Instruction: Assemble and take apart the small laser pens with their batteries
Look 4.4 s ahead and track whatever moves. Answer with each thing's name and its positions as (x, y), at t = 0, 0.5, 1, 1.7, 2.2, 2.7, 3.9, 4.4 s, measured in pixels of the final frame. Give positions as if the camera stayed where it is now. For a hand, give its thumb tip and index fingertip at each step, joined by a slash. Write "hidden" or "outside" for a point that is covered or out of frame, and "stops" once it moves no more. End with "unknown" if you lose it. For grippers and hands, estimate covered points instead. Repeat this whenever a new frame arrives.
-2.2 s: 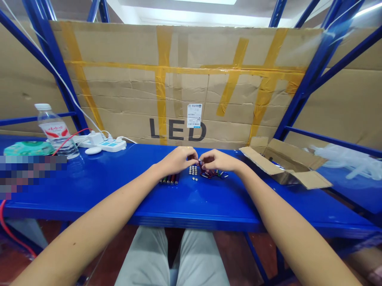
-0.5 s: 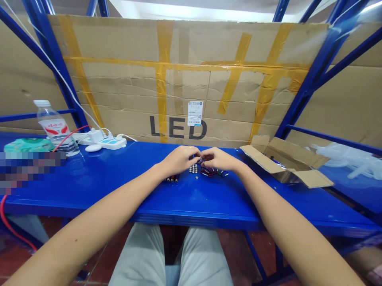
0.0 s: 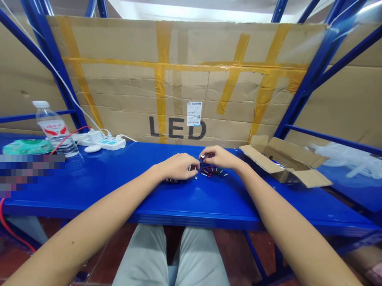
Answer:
red laser pen: (202, 160) (201, 161) (201, 158) (198, 155) (199, 154) (196, 153) (197, 153) (199, 155)
small silver end cap: (196, 177) (197, 160) (193, 148) (193, 153) stops
left hand: (195, 171)/(198, 172) (195, 165)/(196, 166) (191, 153)/(193, 152) (190, 152)/(192, 154) (192, 154)/(191, 155) stops
right hand: (205, 161)/(200, 161) (204, 163)/(200, 163) (201, 162)/(199, 161) (198, 160)/(194, 160) (197, 157)/(194, 153) (196, 153)/(197, 159) (197, 155)/(195, 157) (195, 158)/(199, 155)

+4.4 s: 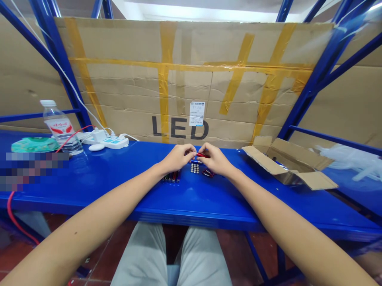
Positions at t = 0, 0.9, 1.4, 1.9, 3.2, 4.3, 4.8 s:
red laser pen: (202, 155) (199, 149) (198, 152) (196, 148) (198, 149) stops
left hand: (196, 154)/(196, 156) (200, 155)/(203, 145) (199, 160)/(201, 143) (198, 158)/(197, 138) (196, 150)/(200, 150) (197, 153)/(198, 147) (197, 152)/(197, 146)
right hand: (197, 157)/(201, 155) (199, 148)/(198, 146) (198, 146)/(201, 143) (207, 175)/(208, 175) (202, 151)/(196, 145) (200, 151)/(196, 148) (200, 153)/(196, 150)

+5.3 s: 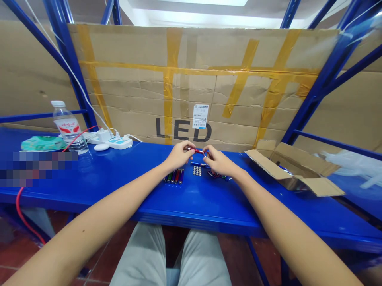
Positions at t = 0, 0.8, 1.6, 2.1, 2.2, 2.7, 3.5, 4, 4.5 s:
left hand: (194, 151)/(196, 149) (192, 141)/(197, 143) (179, 133)/(194, 141) stops
right hand: (204, 158)/(202, 155) (205, 154)/(202, 158) (206, 152)/(202, 154) (206, 153)/(202, 156) (206, 153)/(202, 156) (207, 152)/(203, 154) (206, 153)/(202, 155) (207, 151)/(203, 154) (208, 150)/(206, 154)

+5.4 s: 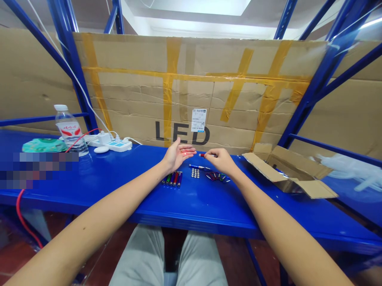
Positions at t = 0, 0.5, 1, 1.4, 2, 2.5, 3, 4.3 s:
red laser pen: (204, 155) (200, 156) (201, 157) (198, 162) (198, 165) stops
left hand: (179, 137)/(192, 146) (194, 148)/(197, 151) (195, 157)/(196, 157) (192, 162)/(195, 161) (193, 164)/(195, 164) (193, 166)/(195, 165) (193, 165)/(194, 164) (190, 179)/(188, 175)
right hand: (205, 155)/(203, 159) (202, 155)/(199, 161) (206, 160)/(202, 158) (205, 164)/(200, 163) (203, 166)/(200, 167) (202, 167)/(200, 165) (203, 167)/(199, 163) (204, 185)/(206, 182)

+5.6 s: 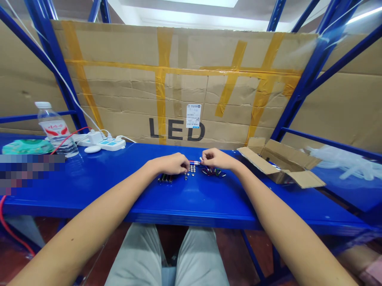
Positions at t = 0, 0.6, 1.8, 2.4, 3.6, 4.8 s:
left hand: (185, 172)/(189, 175) (190, 162)/(190, 162) (188, 173)/(188, 175) (192, 163)/(194, 163) (192, 176)/(194, 177) (185, 179)/(187, 181)
right hand: (203, 164)/(206, 163) (201, 170)/(198, 169) (204, 172)/(198, 171) (202, 171)/(198, 170) (205, 173)/(201, 172) (202, 170)/(197, 169)

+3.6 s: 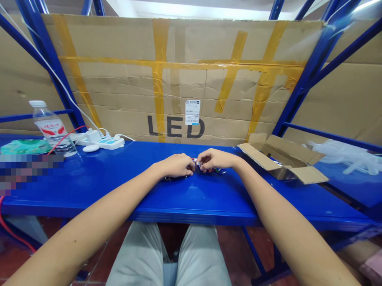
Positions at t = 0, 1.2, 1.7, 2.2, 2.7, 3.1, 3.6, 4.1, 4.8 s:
purple-blue laser pen: (199, 163) (197, 164) (196, 157) (197, 152) (198, 153) (196, 153) (198, 147) (195, 148) (192, 150)
small silver end cap: (186, 176) (186, 177) (192, 154) (192, 151) (192, 152) (192, 152) hidden hidden hidden
left hand: (191, 174)/(193, 174) (185, 177)/(186, 179) (192, 154)/(192, 155) (192, 152)/(192, 153) (192, 153)/(192, 154) (193, 152)/(192, 154) (197, 162)/(199, 144) (197, 160)/(195, 147) (198, 157)/(191, 146)
right hand: (204, 170)/(200, 169) (201, 167)/(197, 166) (196, 158)/(193, 160) (194, 154)/(195, 154) (193, 156)/(196, 153) (192, 154)/(195, 156) (193, 147)/(196, 148) (193, 147)/(195, 148) (204, 172)/(205, 171)

